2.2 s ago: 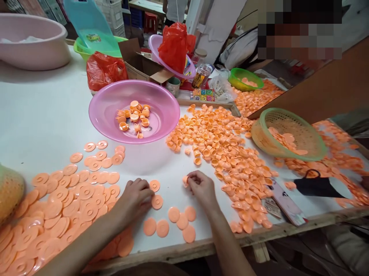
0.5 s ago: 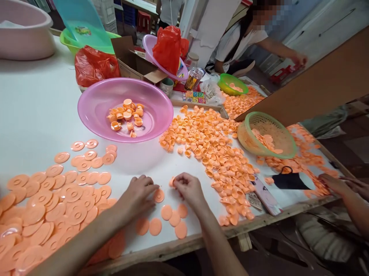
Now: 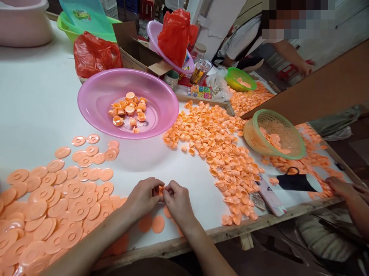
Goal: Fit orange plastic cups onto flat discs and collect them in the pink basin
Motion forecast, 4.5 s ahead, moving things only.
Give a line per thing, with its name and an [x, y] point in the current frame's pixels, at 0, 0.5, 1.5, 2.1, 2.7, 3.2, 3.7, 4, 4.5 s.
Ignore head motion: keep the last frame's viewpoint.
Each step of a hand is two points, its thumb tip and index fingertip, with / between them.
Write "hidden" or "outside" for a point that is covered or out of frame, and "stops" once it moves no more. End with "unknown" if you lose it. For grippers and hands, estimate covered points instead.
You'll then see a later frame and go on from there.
small orange disc: [159, 192] [163, 183] hidden hidden hidden hidden hidden hidden hidden
small orange disc: [158, 224] [158, 224] [159, 221] [146, 221] [148, 194] stops
small orange disc: hidden hidden [179, 218] [175, 182] [169, 194] [164, 203] [164, 203] [164, 201] [161, 187]
small orange disc: [187, 209] [187, 209] [186, 209] [179, 175] [181, 173] [181, 175] [169, 176] stops
small orange disc: [184, 229] [184, 229] [184, 229] [184, 229] [184, 229] [184, 229] [184, 229] [184, 229] [176, 203]
left hand: [161, 195]/[165, 189] [162, 190]/[157, 194] [155, 220]/[165, 217] [140, 208]/[145, 207] [145, 199]/[147, 202] [142, 167]/[144, 164] [143, 174]/[147, 174] [159, 209]/[164, 218] [158, 205]/[163, 210]
right hand: [167, 190]/[167, 195] [165, 190]/[165, 196] [188, 209]/[187, 199] [178, 184]/[174, 181] [177, 185]/[173, 183] [182, 175]/[180, 169] [165, 163]/[162, 163] [186, 204]/[183, 204] [182, 212]/[175, 214]

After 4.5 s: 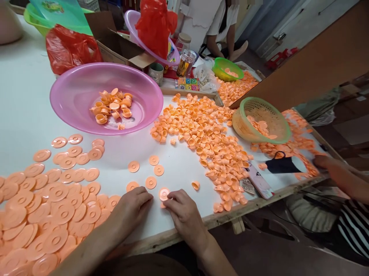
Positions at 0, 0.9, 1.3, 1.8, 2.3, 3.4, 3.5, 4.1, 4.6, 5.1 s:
small orange disc: [164, 195] [167, 197] [169, 197] [170, 192] [93, 104] hidden hidden hidden hidden hidden
small orange disc: hidden [163, 211] [163, 211] [161, 211] [158, 211] [159, 193] [158, 193] [159, 188] [92, 111] hidden
orange plastic cup: [195, 186] [194, 193] [171, 196] [172, 189] [91, 104] hidden hidden hidden hidden hidden
orange plastic cup: hidden hidden hidden hidden hidden [166, 195] [162, 194] [160, 188] [93, 109] hidden
orange plastic cup: hidden hidden hidden hidden hidden hidden hidden hidden [181, 139] [161, 170]
left hand: [147, 199]/[153, 203] [160, 197]/[162, 203] [164, 196]/[167, 199] [168, 195]/[165, 202] [116, 118]/[111, 105] [156, 196]/[159, 198] [157, 195]/[159, 198] [158, 191]/[155, 198] [110, 120]/[104, 111] [151, 172]/[151, 180]
right hand: [171, 204]/[163, 206] [193, 189]/[190, 189] [172, 193]/[173, 200] [171, 193]/[172, 202] [164, 214]/[158, 206] [169, 190]/[169, 191] [165, 193]/[166, 196] [161, 192]/[162, 199] [183, 138]/[178, 138] [163, 168]/[164, 170]

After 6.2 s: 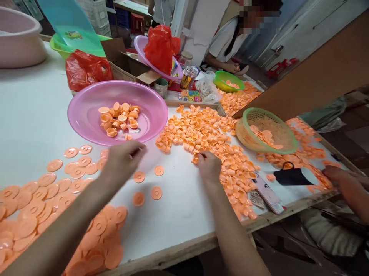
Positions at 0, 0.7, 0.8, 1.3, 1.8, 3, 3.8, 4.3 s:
small orange disc: [159, 170] [163, 173] [162, 173] [163, 171] [148, 138] hidden hidden hidden
orange plastic cup: [196, 159] [169, 171] [164, 172] [163, 170] [147, 138] hidden hidden hidden
orange plastic cup: hidden [192, 168] [192, 168] [192, 168] [195, 167] [157, 188] hidden hidden
orange plastic cup: hidden hidden hidden hidden hidden [191, 162] [158, 176] [141, 181]
left hand: [142, 147]/[143, 144] [159, 173]/[159, 177] [159, 172]/[159, 177] [160, 171]/[161, 175] [143, 141]/[144, 141] [154, 192]/[154, 197] [138, 184]/[143, 182] [139, 184]/[144, 182]
right hand: [199, 155]/[198, 155] [169, 169]/[169, 171] [166, 169]/[168, 171] [165, 171]/[165, 174] [193, 169]/[193, 165] [159, 190]/[159, 197] [160, 173]/[157, 171] [146, 179]/[146, 183]

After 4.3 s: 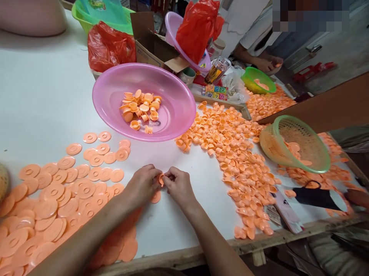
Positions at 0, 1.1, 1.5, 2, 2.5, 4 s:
small orange disc: [155, 196] [155, 196] [158, 195] [158, 192] [147, 193] hidden
orange plastic cup: hidden [193, 176] [160, 196] [159, 192] [146, 194] hidden
left hand: [157, 181]/[162, 180] [151, 189]/[156, 187] [156, 197]/[157, 195] [156, 195]/[153, 201] [141, 196]/[146, 192] [121, 138]/[112, 125]
right hand: [166, 178]/[166, 182] [193, 172]/[191, 170] [163, 193]/[164, 198] [160, 194]/[162, 201] [159, 198]/[161, 194] [173, 190]/[169, 190]

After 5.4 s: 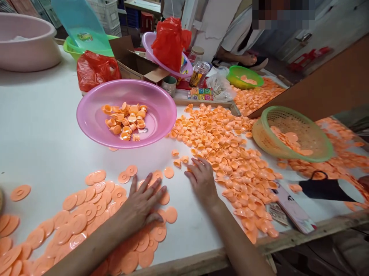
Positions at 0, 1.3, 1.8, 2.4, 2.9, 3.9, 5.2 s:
small orange disc: [169, 172] [157, 177] [157, 173] [100, 114] hidden hidden hidden
orange plastic cup: hidden [160, 176] [157, 173] [100, 113] hidden hidden hidden
orange plastic cup: hidden hidden hidden [182, 169] [174, 176] [151, 162] hidden
left hand: [162, 213]/[166, 188] [150, 178]/[153, 178] [153, 173]/[155, 177] [114, 125]/[114, 118] [133, 167]/[136, 161] [148, 162]/[150, 162] [151, 170]/[153, 168]
right hand: [188, 170]/[186, 166] [161, 173]/[162, 176] [160, 173]/[160, 178] [181, 169]/[181, 165] [174, 174]/[174, 173] [154, 163]/[152, 166] [157, 165]/[155, 167]

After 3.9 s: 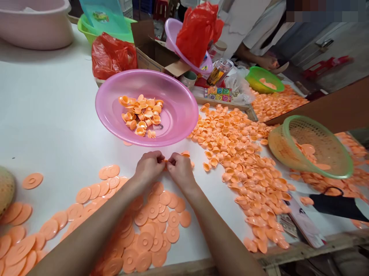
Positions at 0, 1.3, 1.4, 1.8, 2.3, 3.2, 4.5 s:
orange plastic cup: hidden [170, 168] [167, 168] [167, 166] [165, 166] [107, 111] hidden
small orange disc: hidden [166, 168] [166, 168] [166, 167] [163, 167] [107, 115] hidden
orange plastic cup: hidden hidden hidden hidden hidden [191, 167] [179, 200]
left hand: [163, 161]/[164, 161] [166, 170]/[168, 167] [166, 170]/[167, 164] [165, 164]/[165, 167] [163, 163]/[163, 167] [108, 108]/[103, 110] [165, 203]/[167, 199]
right hand: [170, 163]/[167, 166] [173, 165]/[171, 168] [173, 166]/[170, 168] [171, 167]/[168, 171] [169, 165]/[165, 167] [183, 209]/[175, 200] [182, 198]/[179, 200]

